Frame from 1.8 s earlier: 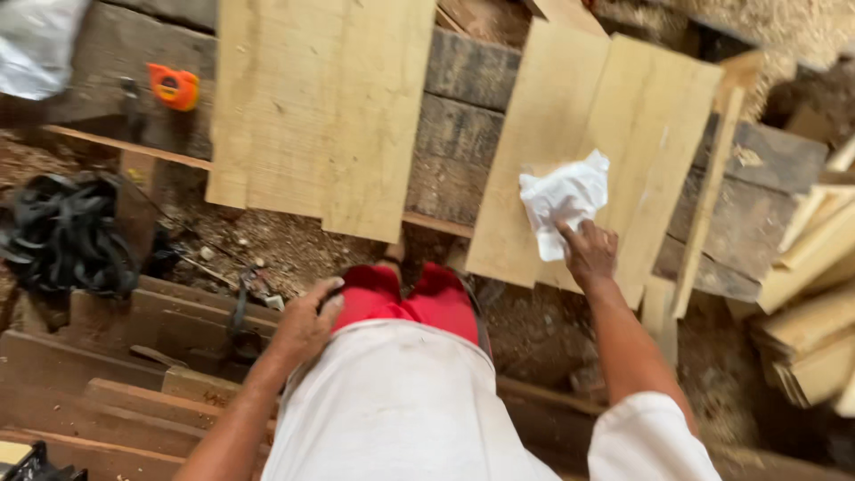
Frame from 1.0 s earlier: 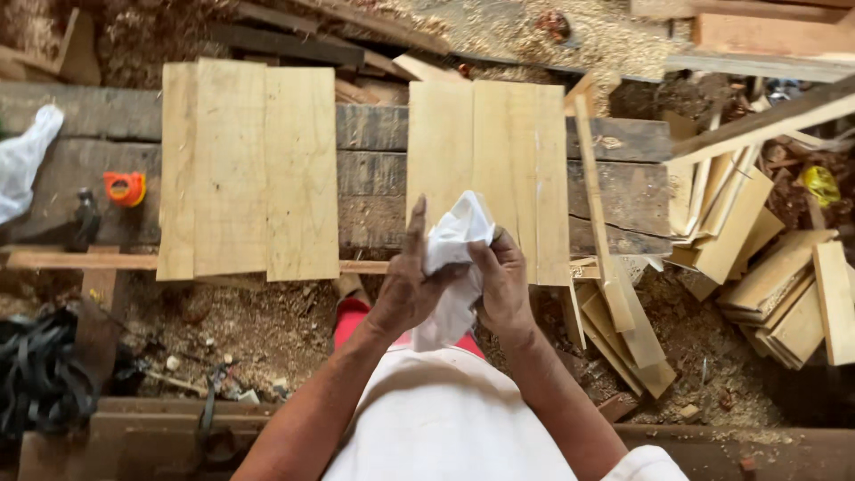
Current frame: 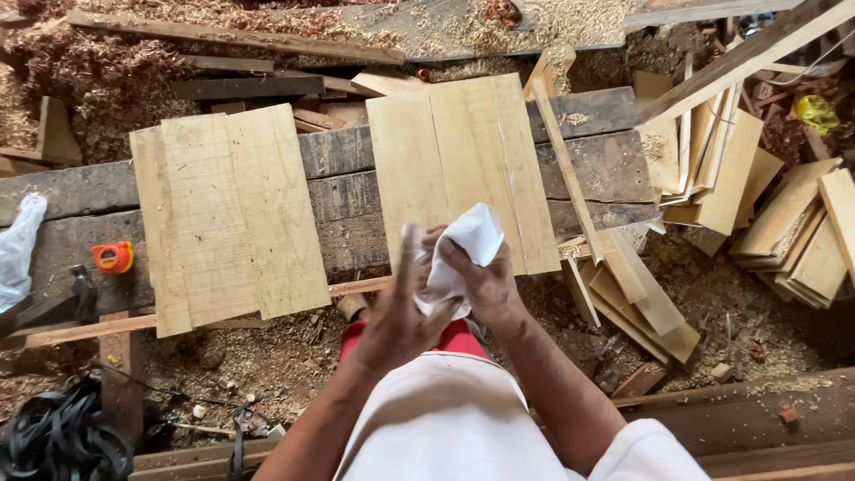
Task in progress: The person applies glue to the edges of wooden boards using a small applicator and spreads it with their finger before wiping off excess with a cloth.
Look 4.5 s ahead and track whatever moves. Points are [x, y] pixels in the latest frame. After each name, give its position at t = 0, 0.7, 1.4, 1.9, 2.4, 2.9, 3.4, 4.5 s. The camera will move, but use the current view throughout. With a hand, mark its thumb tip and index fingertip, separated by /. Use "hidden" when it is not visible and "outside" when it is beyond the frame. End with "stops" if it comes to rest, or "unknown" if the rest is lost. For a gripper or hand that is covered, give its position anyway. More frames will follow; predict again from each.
white plastic glue bag: [464, 254] [479, 284] [476, 286] [464, 208] stops
narrow wooden strip: [159, 231] [159, 231] [159, 231] [159, 231] [159, 231] [154, 236] [139, 272] [229, 350]
left hand: [449, 300]/[404, 224] [460, 311]/[459, 241] [454, 300]/[458, 257] [360, 297]/[359, 268] [162, 327]/[136, 325] [162, 311]/[137, 303] [135, 345]/[142, 343] [244, 271]/[246, 236]
right hand: [427, 246]/[431, 241] [467, 277]/[468, 297] [458, 283]/[463, 296] [436, 242]/[459, 225] [379, 266]/[386, 262] [185, 364]/[202, 348] [173, 333]/[204, 331] [254, 440]/[279, 427]

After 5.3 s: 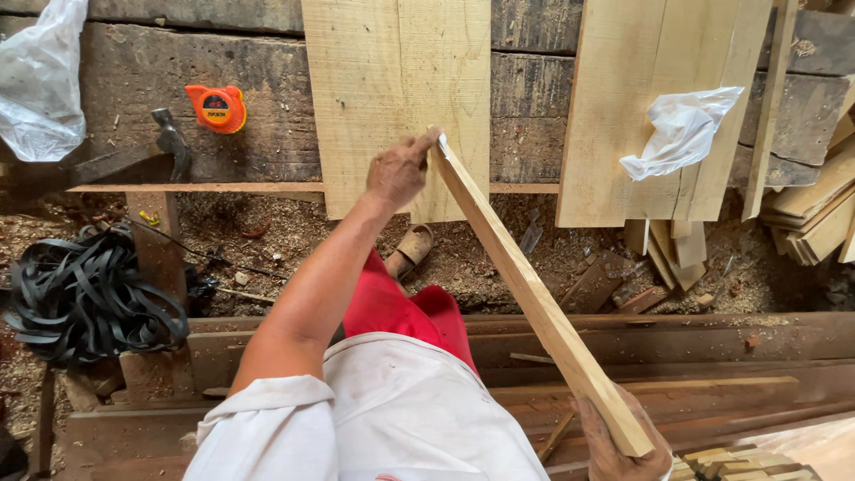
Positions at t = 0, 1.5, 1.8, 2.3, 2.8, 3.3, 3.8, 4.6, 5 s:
narrow wooden strip: [532, 287] [561, 324] [587, 330] [614, 356] [681, 415] [764, 460] outside [612, 377] [646, 340]
left hand: [418, 153]/[435, 127] [474, 256]/[482, 191] [458, 243]/[471, 204] [494, 279]/[518, 247] [503, 367]/[539, 311] [516, 332]/[554, 299] [564, 416]/[612, 362] [417, 167]/[448, 146] [431, 182]/[453, 148]
right hand: [587, 410]/[604, 392] [569, 410]/[586, 385] [575, 407]/[587, 384] [573, 408]/[586, 386] [572, 409]/[585, 388] [576, 411]/[589, 390] [582, 406]/[589, 403] [569, 409]/[580, 385] [572, 404]/[585, 386]

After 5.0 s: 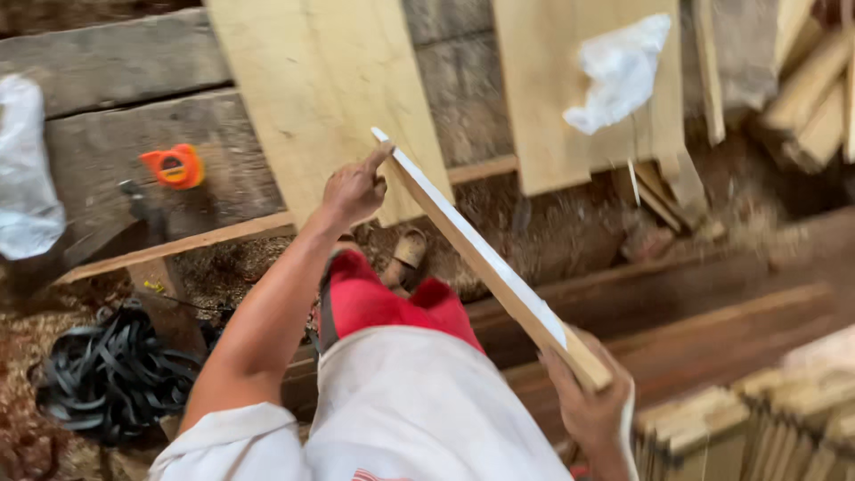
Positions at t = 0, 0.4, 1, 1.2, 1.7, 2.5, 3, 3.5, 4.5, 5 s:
white plastic glue bag: [619, 72] [619, 72] [619, 72] [619, 72] [619, 72] [626, 46] [704, 42] [687, 53] [606, 65] [606, 65]
narrow wooden strip: [484, 257] [496, 271] [498, 232] [433, 172] [337, 131] stops
left hand: [379, 179]/[391, 142] [504, 325]/[535, 282] [497, 309]/[539, 250] [417, 228]/[427, 165] [372, 188]/[362, 141] [504, 134]/[495, 104] [723, 46]/outside [705, 64]/[713, 3] [346, 215]/[331, 171] [303, 204]/[302, 185]
right hand: [548, 351]/[558, 331] [557, 351]/[559, 342] [577, 326]/[560, 302] [532, 261]/[529, 244] [486, 162]/[502, 156] [631, 21]/[640, 35] [686, 34]/[672, 72] [663, 54]/[660, 82] unknown

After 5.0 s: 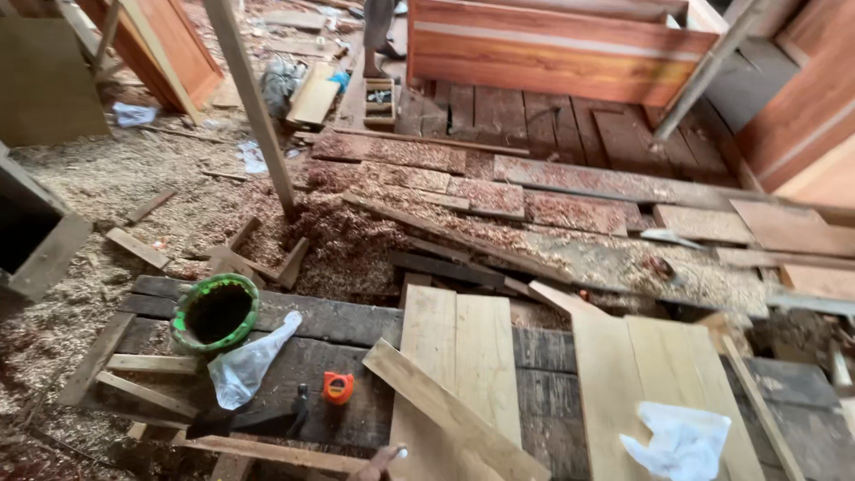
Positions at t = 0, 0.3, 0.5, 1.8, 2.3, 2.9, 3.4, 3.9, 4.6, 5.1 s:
narrow wooden strip: [454, 414] [465, 399] [501, 405] [487, 425] [509, 434] [446, 370] [462, 367] [380, 361] [382, 361] [392, 362]
left hand: [407, 452]/[411, 439] [450, 466]/[451, 433] [489, 465]/[488, 426] outside outside/[417, 455] [424, 414]/[408, 399] [472, 411]/[452, 404] [373, 403]/[356, 380] [374, 408]/[365, 378] [382, 413]/[369, 384]

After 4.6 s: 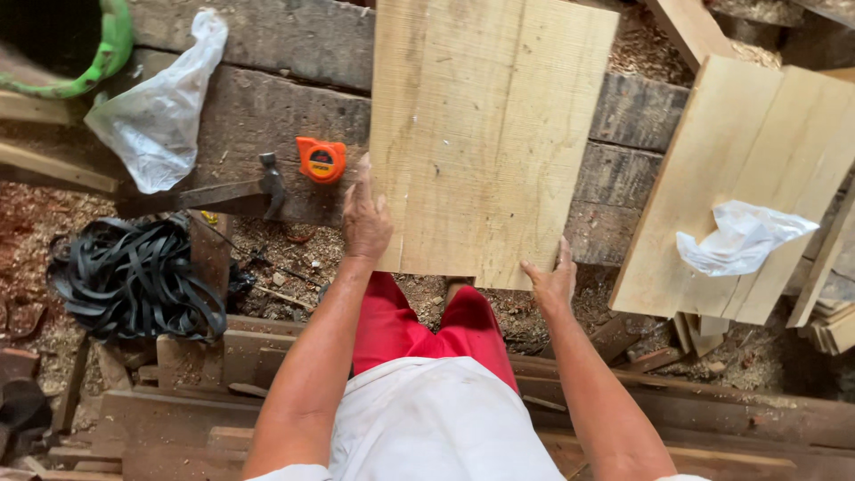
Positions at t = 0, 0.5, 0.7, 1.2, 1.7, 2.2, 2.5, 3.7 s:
white plastic glue bag: [743, 238] [743, 238] [743, 238] [771, 289] [714, 355] [699, 356] [712, 362] [756, 255]
narrow wooden strip: [391, 134] [434, 160] stops
wide wooden board: [545, 147] [537, 151] [537, 151] [537, 151] [537, 151] [537, 151] [537, 151] [544, 176]
left hand: [384, 199]/[367, 160] [401, 230]/[379, 191] [441, 278]/[424, 241] [649, 325]/[635, 283] [810, 434]/[833, 375] [796, 425]/[814, 377] [805, 425]/[812, 380] [450, 319]/[449, 294]
right hand: [523, 266]/[564, 239] [611, 273]/[653, 249] [675, 274]/[716, 246] [796, 292]/[806, 290] [776, 367]/[728, 371] [748, 364]/[703, 373] [767, 364]/[721, 379] [536, 291]/[543, 268]

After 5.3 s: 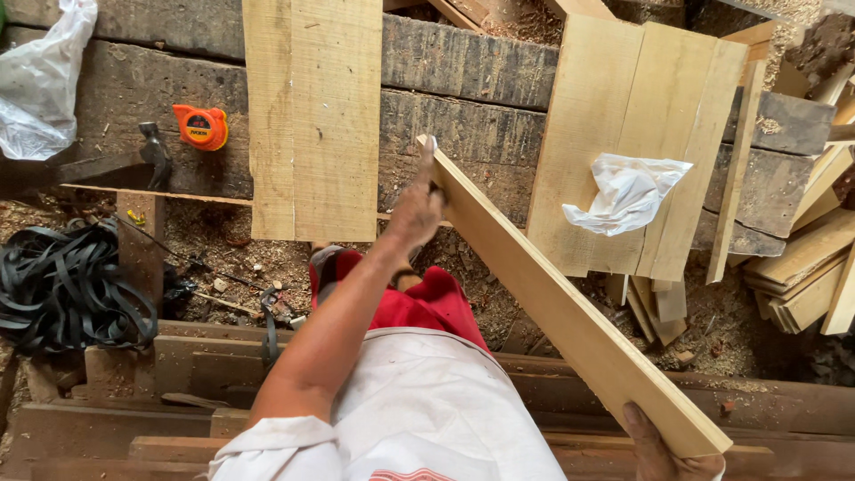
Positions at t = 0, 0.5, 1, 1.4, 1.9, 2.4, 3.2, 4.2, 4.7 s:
wide wooden board: [564, 297] [560, 302] [558, 306] [549, 293] [547, 292] [546, 296] [551, 302] [559, 301] [559, 292]
left hand: [436, 191]/[425, 141] [411, 163]/[419, 143] [424, 180]/[437, 150] [470, 240]/[487, 210] [466, 247]/[476, 214] [494, 276]/[515, 234] [510, 278]/[542, 268] [509, 311]/[524, 278] [478, 278]/[491, 256]

